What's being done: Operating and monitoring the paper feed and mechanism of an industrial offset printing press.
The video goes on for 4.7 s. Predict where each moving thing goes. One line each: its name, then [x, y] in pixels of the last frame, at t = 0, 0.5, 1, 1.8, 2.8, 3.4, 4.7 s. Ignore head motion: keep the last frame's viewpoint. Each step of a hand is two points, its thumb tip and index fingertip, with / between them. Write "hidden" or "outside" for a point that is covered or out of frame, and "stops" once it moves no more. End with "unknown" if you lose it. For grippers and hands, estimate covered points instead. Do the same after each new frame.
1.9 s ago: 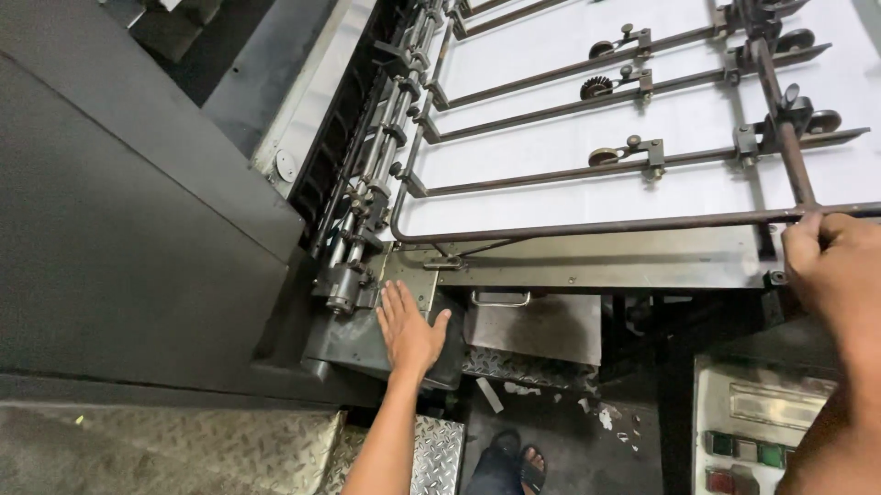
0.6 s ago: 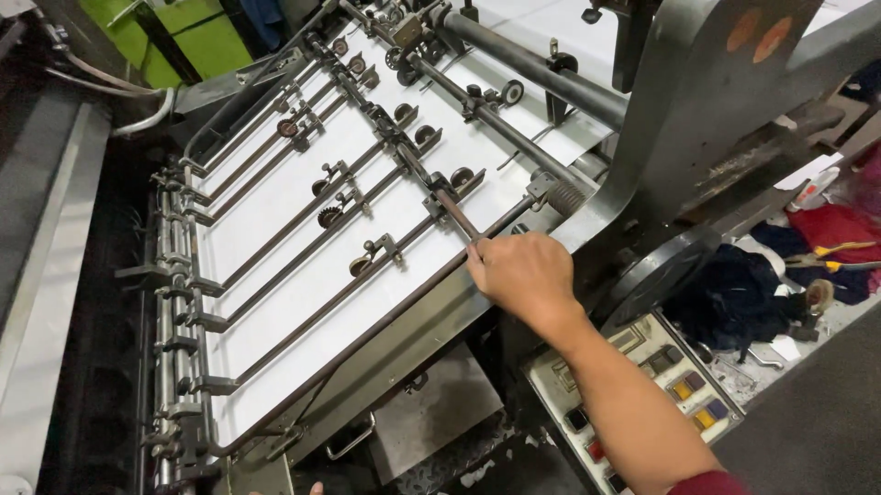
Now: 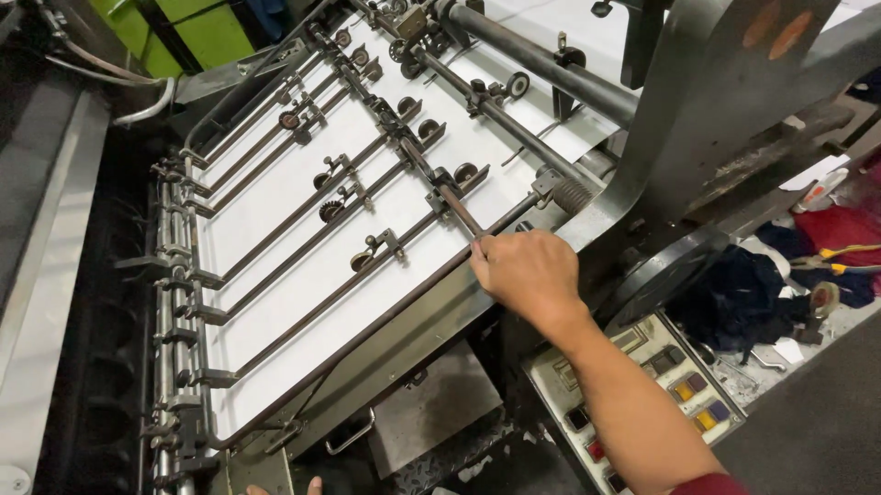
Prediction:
right hand: [475, 247]/[490, 258] [472, 251]/[488, 261] [479, 247]/[497, 259] [475, 249]/[496, 256] [491, 231]/[504, 239] [474, 237]/[495, 249] [495, 222]/[512, 239]

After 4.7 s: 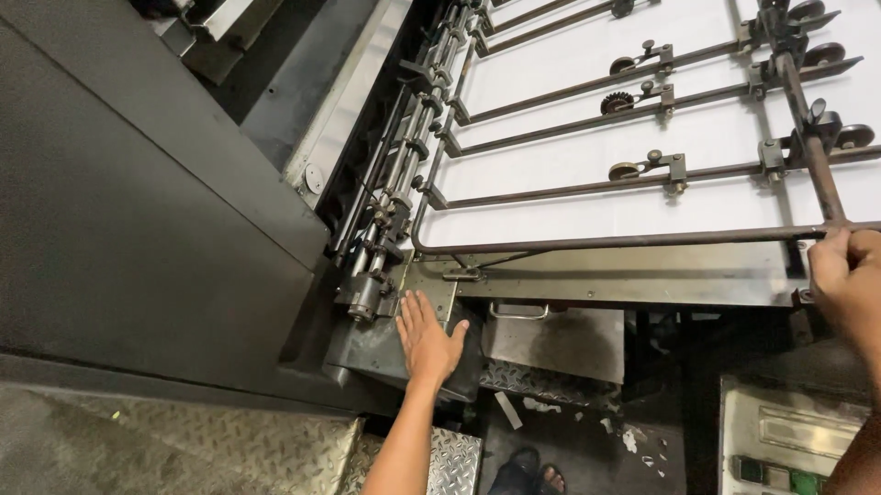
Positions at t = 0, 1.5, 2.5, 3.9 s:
left hand: [465, 323]/[416, 292] [455, 313]/[410, 276] [445, 314]/[401, 277] [460, 316]/[414, 282]
right hand: [826, 241]/[820, 272] [835, 253]/[833, 276] [837, 257]/[835, 285] [824, 248]/[825, 271]

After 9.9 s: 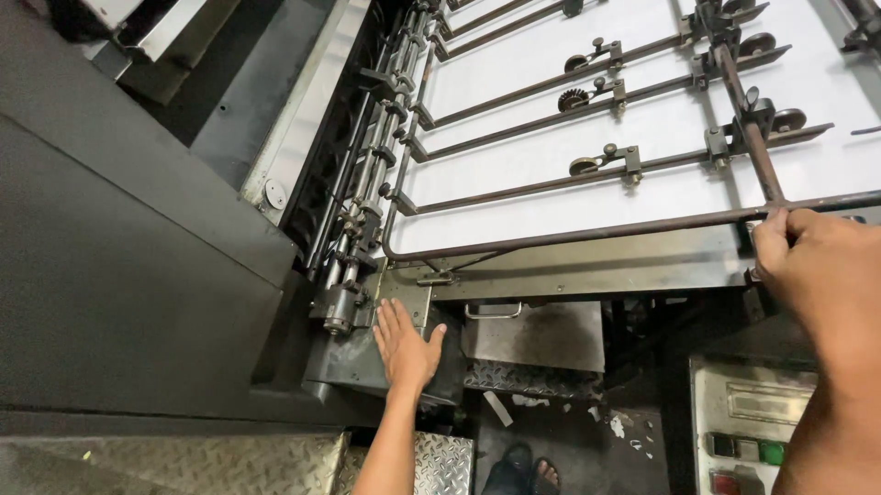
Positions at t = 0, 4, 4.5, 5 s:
left hand: [442, 327]/[390, 299] [462, 333]/[403, 312] [459, 329]/[402, 305] [460, 328]/[405, 304]

